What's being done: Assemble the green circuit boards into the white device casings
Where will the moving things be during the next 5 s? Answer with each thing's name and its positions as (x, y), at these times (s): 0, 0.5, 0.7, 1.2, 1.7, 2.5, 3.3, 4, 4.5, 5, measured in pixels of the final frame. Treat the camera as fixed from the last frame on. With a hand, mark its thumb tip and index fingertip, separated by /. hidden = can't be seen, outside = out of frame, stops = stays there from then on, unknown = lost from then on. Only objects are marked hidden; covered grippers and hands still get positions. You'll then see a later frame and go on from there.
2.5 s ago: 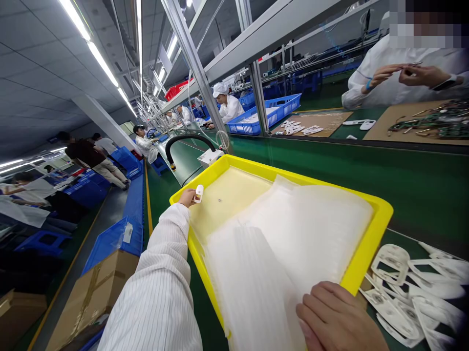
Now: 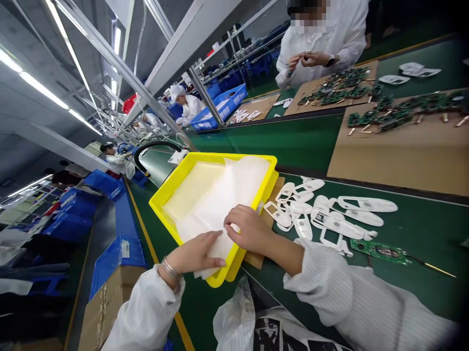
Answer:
white foam sheet: (224, 205) (211, 184) (190, 170) (221, 201) stops
green circuit board with display: (381, 252) (381, 252) (381, 252) (381, 252) (381, 252) (381, 252) (381, 252) (395, 243) (394, 228) (370, 262)
white device casing: hidden hidden hidden hidden hidden hidden (380, 237) (401, 268) stops
left hand: (224, 259)/(222, 233) (165, 204)/(172, 195) (140, 191)/(145, 180) (216, 218)/(217, 202) (220, 220)/(220, 198) (331, 225)/(347, 213) (375, 243)/(375, 223) (359, 243)/(376, 228) (352, 227)/(352, 217) (374, 244)/(386, 251)
right hand: (227, 225)/(227, 228) (246, 195)/(245, 199) (249, 191)/(248, 195) (249, 197)/(246, 202) (405, 236)/(401, 243) (394, 280)/(398, 284) (400, 259)/(400, 260) (424, 251)/(409, 239) (419, 242)/(404, 229) (404, 256)/(390, 255)

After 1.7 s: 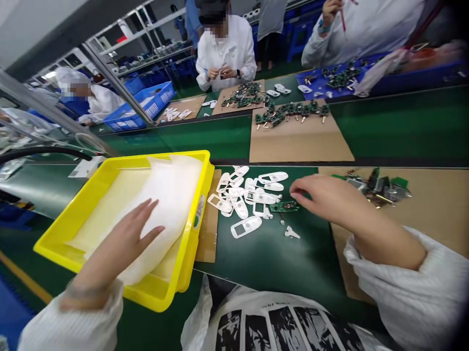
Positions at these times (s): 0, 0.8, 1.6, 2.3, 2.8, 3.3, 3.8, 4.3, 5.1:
green circuit board with display: (284, 207) (284, 207) (284, 207) (291, 200) (289, 190) (282, 218) (282, 203) (281, 206) (286, 210)
white device casing: hidden hidden (283, 198) (295, 214) stops
left hand: (161, 230)/(158, 206) (258, 200)/(265, 188) (282, 203)/(280, 189) (274, 207)/(280, 193) (269, 196)/(268, 189) (281, 204)/(287, 206) (282, 206)/(283, 198) (282, 207)/(283, 198) (285, 208)/(285, 204)
right hand: (294, 192)/(293, 198) (295, 224)/(296, 226) (294, 209)/(294, 209) (303, 199)/(296, 194) (300, 194)/(293, 189) (296, 205)/(289, 208) (297, 197)/(295, 199) (295, 202)/(288, 198) (290, 209)/(290, 202)

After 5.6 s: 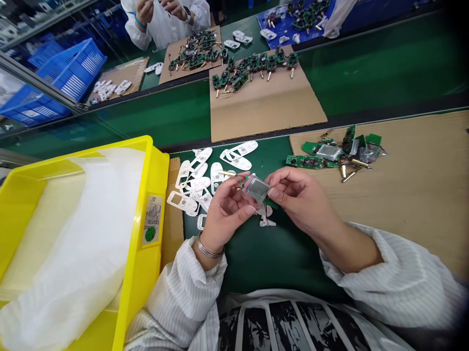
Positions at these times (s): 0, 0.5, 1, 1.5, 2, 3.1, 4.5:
green circuit board with display: (256, 189) (255, 201) (267, 214) (266, 212) (266, 212) (266, 215) (261, 211)
left hand: (254, 209)/(247, 181) (258, 215)/(253, 196) (267, 225)/(275, 221) (267, 225)/(272, 219) (268, 223)/(267, 216) (269, 228)/(271, 213) (265, 224)/(263, 202)
right hand: (265, 191)/(272, 188) (263, 194)/(264, 190) (270, 206)/(277, 208) (267, 206)/(269, 203) (272, 197)/(275, 207) (265, 201)/(273, 212) (271, 197)/(273, 208)

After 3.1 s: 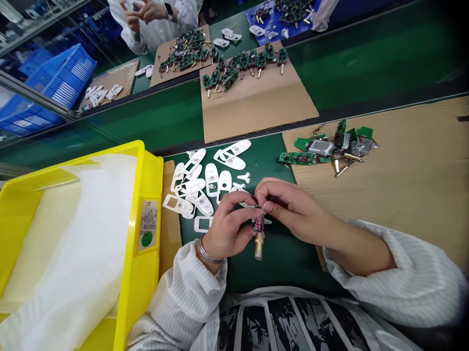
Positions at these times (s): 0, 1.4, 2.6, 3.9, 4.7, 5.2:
green circuit board with display: (258, 215) (253, 211) (243, 198) (232, 202) (241, 206) (243, 203)
small white plastic tip: (244, 177) (244, 177) (244, 177) (253, 180) (271, 191) (261, 188)
left hand: (262, 229)/(263, 213) (258, 224)/(255, 203) (245, 200)/(230, 189) (224, 189)/(242, 181) (254, 212)/(260, 199) (250, 207)/(253, 189)
right hand: (257, 201)/(266, 212) (262, 198)/(265, 208) (267, 193)/(266, 202) (257, 184)/(250, 176) (270, 197)/(269, 187) (258, 193)/(259, 189)

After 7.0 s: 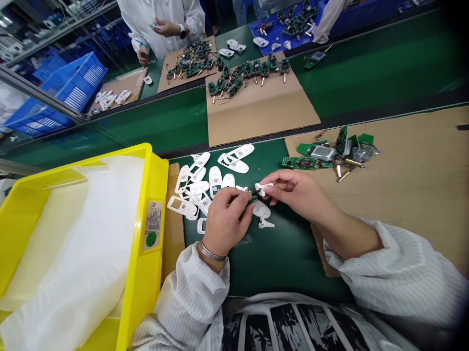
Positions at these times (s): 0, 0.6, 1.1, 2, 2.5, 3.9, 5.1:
green circuit board with display: (249, 199) (243, 198) (244, 197) (249, 207) (246, 205) (249, 212) (248, 217)
white device casing: (261, 210) (261, 210) (261, 210) (261, 210) (261, 210) (261, 210) (242, 224)
small white plastic tip: (263, 187) (263, 187) (266, 192) (259, 197) (264, 197) (266, 202) (266, 202)
left hand: (252, 205)/(252, 196) (250, 206)/(255, 192) (251, 208)/(258, 195) (256, 210)/(256, 199) (259, 211)/(246, 194) (212, 190)/(214, 184) (243, 193)/(266, 209)
right hand: (259, 189)/(259, 187) (263, 189)/(259, 185) (267, 188)/(264, 188) (265, 195)/(260, 198) (262, 201)/(250, 195) (258, 207)/(251, 204) (264, 207)/(252, 203)

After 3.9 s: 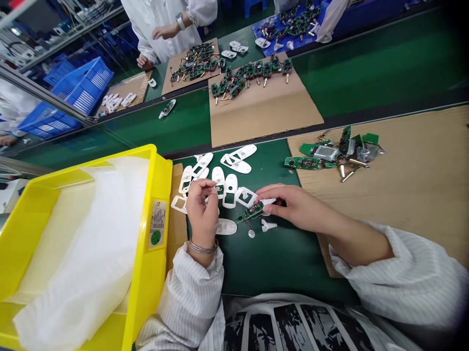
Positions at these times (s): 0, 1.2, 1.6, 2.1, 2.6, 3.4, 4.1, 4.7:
green circuit board with display: (251, 212) (251, 216) (251, 219) (252, 207) (251, 224) (239, 203) (248, 203) (250, 205)
white device casing: (248, 198) (245, 223) (246, 226) (250, 211) (251, 224) (240, 207) (249, 206) (252, 209)
small white plastic tip: (268, 202) (268, 202) (267, 204) (266, 201) (264, 226) (227, 184) (228, 189) (231, 189)
left hand: (215, 190)/(217, 184) (246, 193)/(269, 208) (250, 196)/(272, 206) (262, 211)/(269, 197) (260, 232)/(257, 215) (224, 189)/(227, 190) (232, 192)/(226, 193) (237, 194)/(230, 194)
right hand: (260, 207)/(253, 204) (266, 207)/(255, 203) (267, 206)/(255, 203) (264, 202)/(255, 185) (262, 230)/(260, 221) (247, 221)/(248, 211) (248, 210)/(248, 214) (253, 210)/(255, 219)

